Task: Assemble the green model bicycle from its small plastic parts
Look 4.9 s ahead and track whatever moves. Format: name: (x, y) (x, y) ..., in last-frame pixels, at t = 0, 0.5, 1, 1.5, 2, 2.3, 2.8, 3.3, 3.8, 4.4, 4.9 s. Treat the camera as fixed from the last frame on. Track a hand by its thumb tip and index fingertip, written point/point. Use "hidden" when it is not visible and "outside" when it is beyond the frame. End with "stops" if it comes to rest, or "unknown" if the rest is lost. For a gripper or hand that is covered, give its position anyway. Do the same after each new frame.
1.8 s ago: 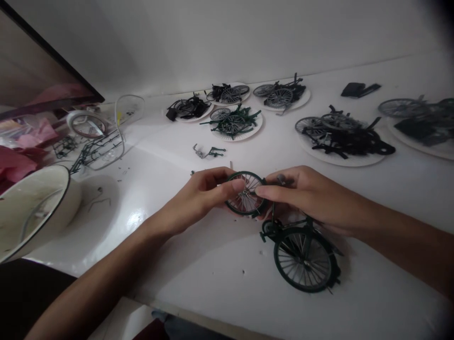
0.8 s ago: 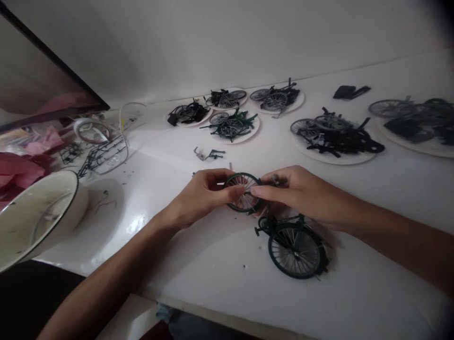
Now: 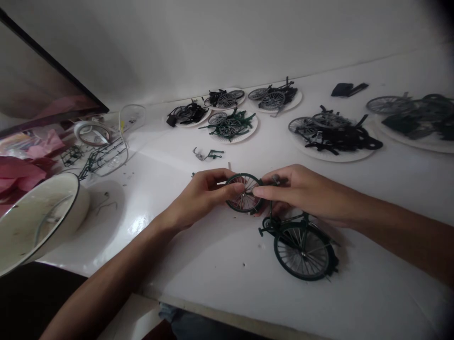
green model bicycle: (280, 225) (281, 226) (280, 225) (279, 223) (272, 190) (275, 195) (273, 211) (281, 206) (277, 191) (293, 181) (282, 179)
left hand: (249, 184)/(246, 188) (245, 183)/(242, 192) (252, 196)/(246, 188) (250, 192)/(246, 186) (252, 211)/(242, 182) (249, 208)/(243, 192) (241, 228)/(250, 225) (262, 254)/(249, 254) (267, 241)/(263, 239) (266, 216)/(275, 208) (273, 208)/(264, 197)
right hand: (252, 190)/(252, 199) (251, 191)/(251, 200) (251, 192)/(252, 202) (252, 191)/(249, 199) (268, 194)/(262, 188) (272, 200)/(259, 190) (275, 215)/(249, 194) unknown

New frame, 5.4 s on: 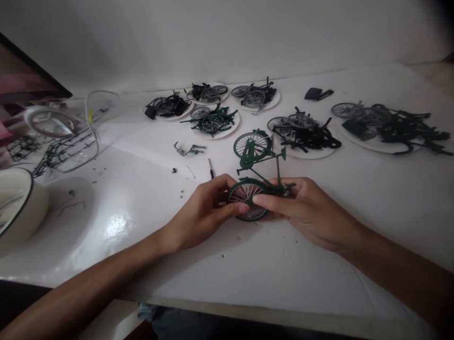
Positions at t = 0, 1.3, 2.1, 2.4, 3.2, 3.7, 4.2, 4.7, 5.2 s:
green model bicycle: (257, 174) (252, 181) (250, 183) (250, 186) (251, 190) (272, 162) (270, 162) (266, 167) (261, 169)
thin metal axle pin: (190, 172) (190, 172) (190, 172) (190, 172) (190, 172) (190, 172) (190, 172) (205, 180) (229, 192)
left hand: (253, 207)/(245, 199) (250, 216)/(244, 205) (246, 214)/(244, 215) (247, 212)/(242, 220) (250, 227)/(243, 235) (205, 181)/(207, 181) (179, 173)/(185, 167) (185, 171)/(189, 175) (224, 192)/(224, 186)
right hand: (256, 198)/(250, 192) (251, 209)/(250, 206) (263, 192)/(243, 200) (269, 179)/(245, 200) (262, 201)/(254, 210) (262, 197)/(261, 193) (266, 189)/(263, 189) (267, 190)/(262, 189) (257, 198)/(257, 198)

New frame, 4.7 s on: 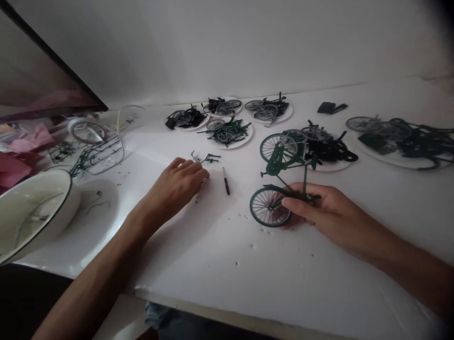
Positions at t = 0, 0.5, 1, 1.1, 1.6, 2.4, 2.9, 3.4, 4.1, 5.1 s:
green model bicycle: (281, 178) (276, 180) (271, 184) (270, 184) (269, 185) (268, 182) (267, 196) (262, 197) (266, 198) (262, 188)
thin metal axle pin: (221, 187) (246, 200) (251, 199) (252, 200) (250, 199) (248, 196) hidden hidden hidden hidden
left hand: (201, 179)/(205, 183) (242, 199)/(242, 195) (250, 200)/(250, 198) (251, 200)/(250, 199) (249, 197)/(246, 199) (249, 195)/(242, 200) (254, 216)/(265, 212) (261, 231)/(259, 230) (258, 229)/(263, 227) (260, 223)/(271, 202)
right hand: (282, 200)/(277, 199) (272, 207)/(271, 208) (271, 215)/(270, 214) (271, 215)/(270, 214) (271, 216)/(269, 217) (267, 213)/(267, 211) (269, 215)/(269, 220) (269, 223)/(269, 225) (275, 222)/(266, 219) (276, 207)/(264, 199)

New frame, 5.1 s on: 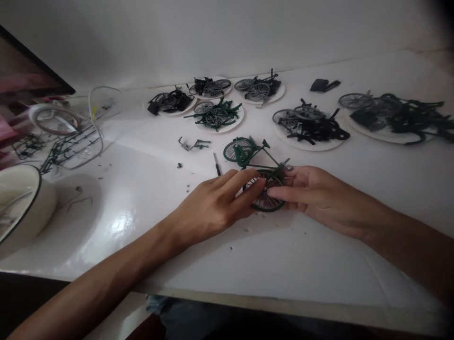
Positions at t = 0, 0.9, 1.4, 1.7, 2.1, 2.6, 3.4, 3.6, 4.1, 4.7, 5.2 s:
green model bicycle: (255, 170) (253, 169) (263, 163) (265, 161) (264, 160) (272, 151) stops
left hand: (254, 206)/(264, 184) (254, 206)/(266, 184) (180, 170)/(185, 164) (181, 184)/(184, 179) (185, 191)/(186, 183) (165, 157)/(169, 160) (189, 160)/(195, 142) (194, 162)/(201, 147) (198, 151)/(205, 138) (219, 120)/(224, 123) (226, 113)/(222, 126)
right hand: (270, 189)/(257, 182) (267, 186)/(251, 174) (269, 181)/(260, 159) (268, 181)/(260, 159) (269, 178)/(262, 155) (275, 172)/(271, 149) (270, 181)/(267, 154) (270, 182)/(269, 152) (271, 178)/(269, 150) (275, 176)/(267, 152) (274, 176)/(267, 151)

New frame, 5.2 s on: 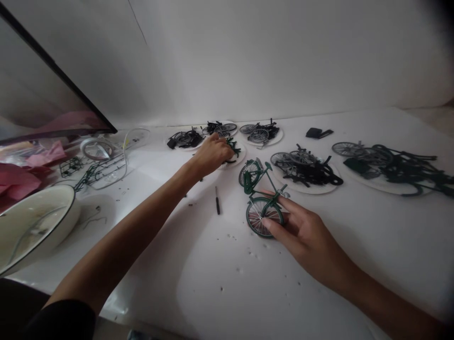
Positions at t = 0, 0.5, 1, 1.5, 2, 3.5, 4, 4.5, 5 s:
left hand: (229, 153)/(225, 163) (229, 154)/(228, 162) (231, 154)/(232, 158) (232, 155)/(232, 160) (234, 154)/(237, 158) (250, 224)/(259, 223) (253, 220)/(262, 219) (254, 224)/(263, 225) (256, 222)/(260, 222)

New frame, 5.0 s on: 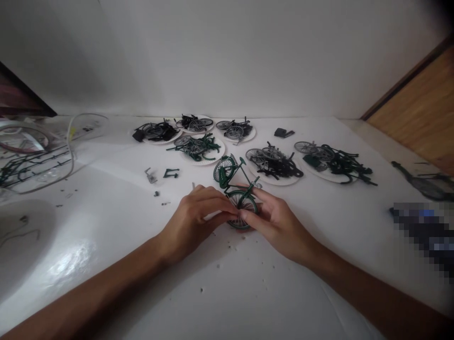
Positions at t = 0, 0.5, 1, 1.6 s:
green model bicycle: (236, 189) (232, 194) stops
right hand: (241, 210)/(233, 186) (237, 212)/(228, 196) (236, 215)/(228, 192) (238, 212)/(229, 191)

